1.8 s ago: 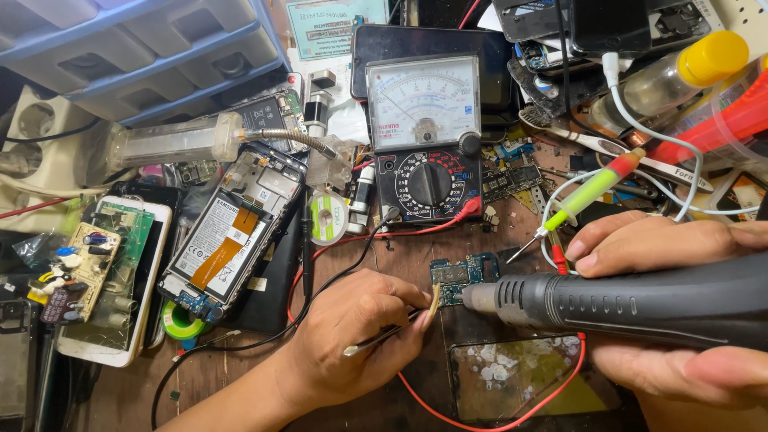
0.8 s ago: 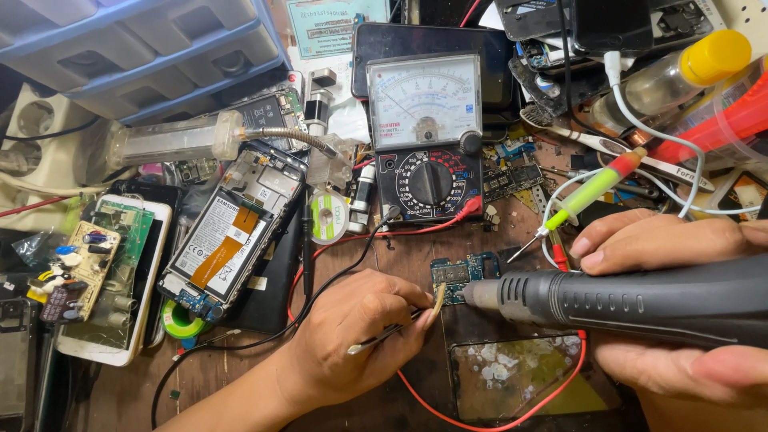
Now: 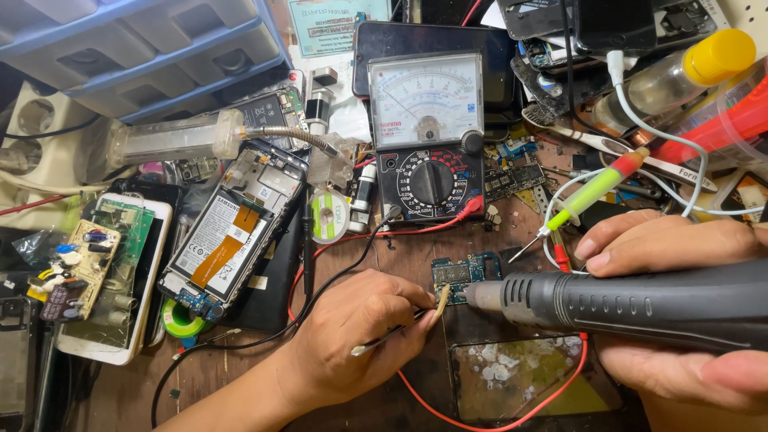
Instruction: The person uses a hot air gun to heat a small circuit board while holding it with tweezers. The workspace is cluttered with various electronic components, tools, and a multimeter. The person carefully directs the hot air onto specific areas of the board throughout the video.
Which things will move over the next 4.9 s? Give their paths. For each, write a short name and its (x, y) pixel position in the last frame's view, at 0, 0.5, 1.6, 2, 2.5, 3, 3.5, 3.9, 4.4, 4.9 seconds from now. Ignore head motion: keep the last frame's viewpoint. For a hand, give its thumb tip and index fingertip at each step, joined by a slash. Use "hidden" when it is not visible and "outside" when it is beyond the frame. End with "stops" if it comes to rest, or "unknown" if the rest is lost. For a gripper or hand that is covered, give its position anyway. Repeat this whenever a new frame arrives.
metal tweezers: (391, 332) (392, 332) (391, 332) (374, 331) (365, 315) (375, 320) (387, 330) stops
left hand: (432, 320)/(410, 323) (432, 319)/(410, 324) (430, 319)/(410, 324) (418, 319)/(389, 321) (407, 306)/(372, 308) (417, 314)/(385, 309) (428, 317)/(405, 323) stops
right hand: (740, 366)/(672, 319) (742, 369)/(653, 295) (727, 366)/(644, 305) (741, 385)/(648, 302) (715, 397)/(733, 211) outside/(660, 239) (759, 376)/(633, 277) (736, 372)/(624, 284) (748, 370)/(635, 280) (742, 368)/(635, 284)

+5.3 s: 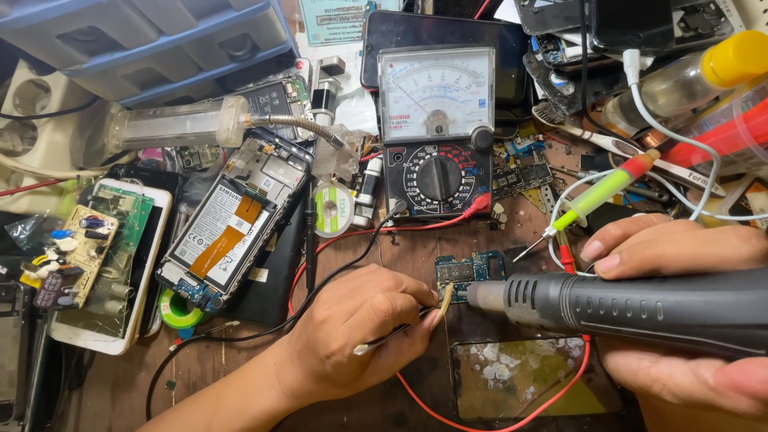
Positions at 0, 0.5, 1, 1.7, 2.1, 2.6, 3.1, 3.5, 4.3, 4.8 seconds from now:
right hand: (766, 383)/(645, 287) (767, 374)/(649, 285) (738, 382)/(698, 352) (750, 390)/(698, 352) (746, 381)/(683, 336) (756, 383)/(673, 318) (725, 362)/(678, 346) (752, 382)/(671, 314) (754, 372)/(644, 284) (766, 383)/(641, 285)

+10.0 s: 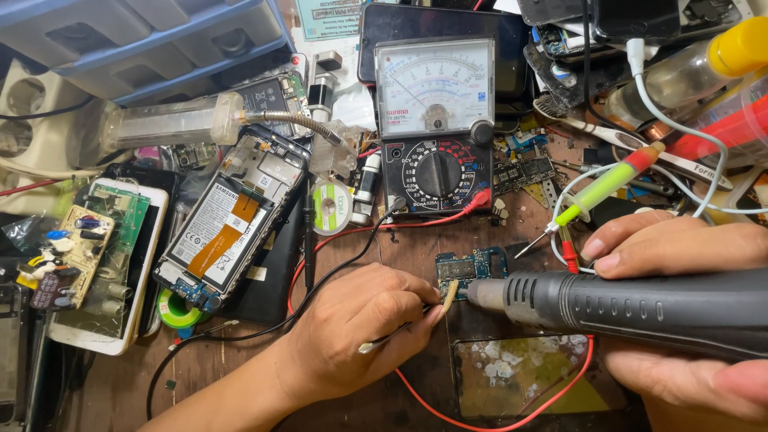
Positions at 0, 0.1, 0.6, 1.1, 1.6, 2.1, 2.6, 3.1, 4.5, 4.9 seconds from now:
metal tweezers: (397, 330) (397, 330) (397, 330) (397, 330) (387, 332) (389, 332) (381, 319) (388, 324) stops
left hand: (437, 313)/(417, 316) (439, 313)/(417, 316) (438, 313)/(418, 315) (438, 313)/(416, 315) (433, 315)/(411, 318) (433, 315)/(413, 318) (427, 310)/(401, 312) (432, 316)/(407, 318) stops
right hand: outside/(646, 282) (767, 382)/(646, 282) (767, 382)/(646, 282) (764, 378)/(644, 283) (767, 388)/(643, 281) (765, 389)/(640, 281) (767, 403)/(666, 294) outside/(730, 213) outside/(689, 267) outside/(644, 278)

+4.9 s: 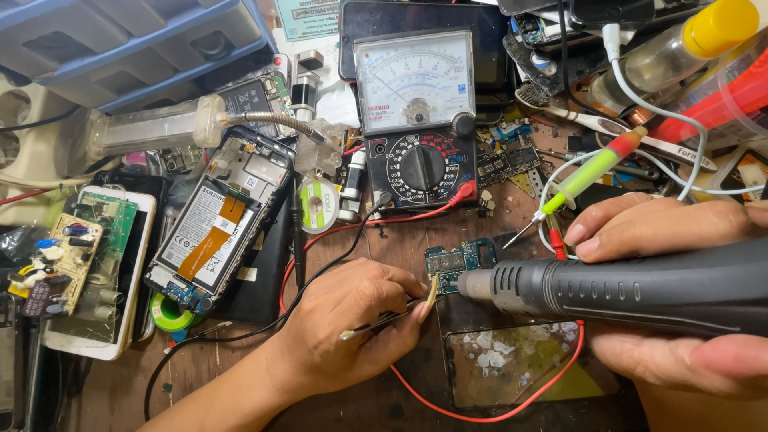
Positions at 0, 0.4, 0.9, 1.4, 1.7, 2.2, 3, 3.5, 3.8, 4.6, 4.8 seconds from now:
right hand: (762, 370)/(627, 262) (752, 364)/(623, 277) (746, 371)/(623, 261) (610, 347)/(627, 243) (611, 349)/(624, 245) (592, 337)/(614, 238) (758, 362)/(629, 265) (757, 352)/(629, 265) (757, 356)/(628, 272) (749, 355)/(622, 274) (751, 355)/(630, 267)

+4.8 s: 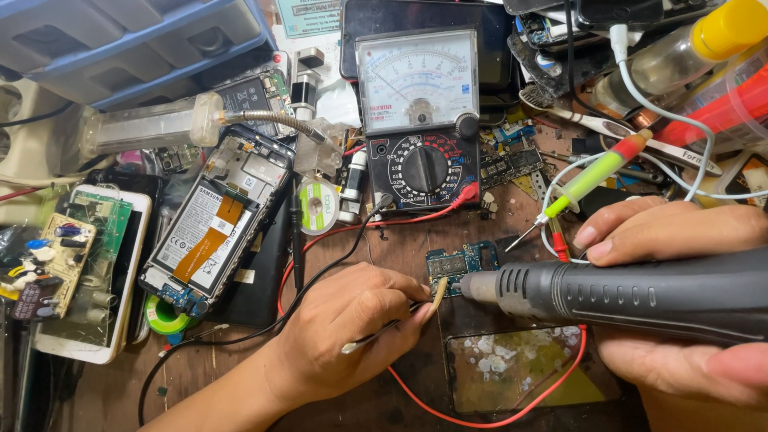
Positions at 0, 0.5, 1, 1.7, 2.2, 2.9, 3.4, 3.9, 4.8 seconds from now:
black hot air gun: (622, 294) (619, 294) (618, 295) (617, 293) (616, 293) (617, 292) (616, 292) (616, 293) (638, 290)
right hand: (763, 367)/(634, 272) (766, 371)/(639, 269) (766, 371)/(638, 271) (765, 374)/(643, 268) (764, 374)/(641, 268) (767, 380)/(640, 268) (764, 379)/(641, 266) (762, 383)/(636, 265) (630, 317)/(683, 246)

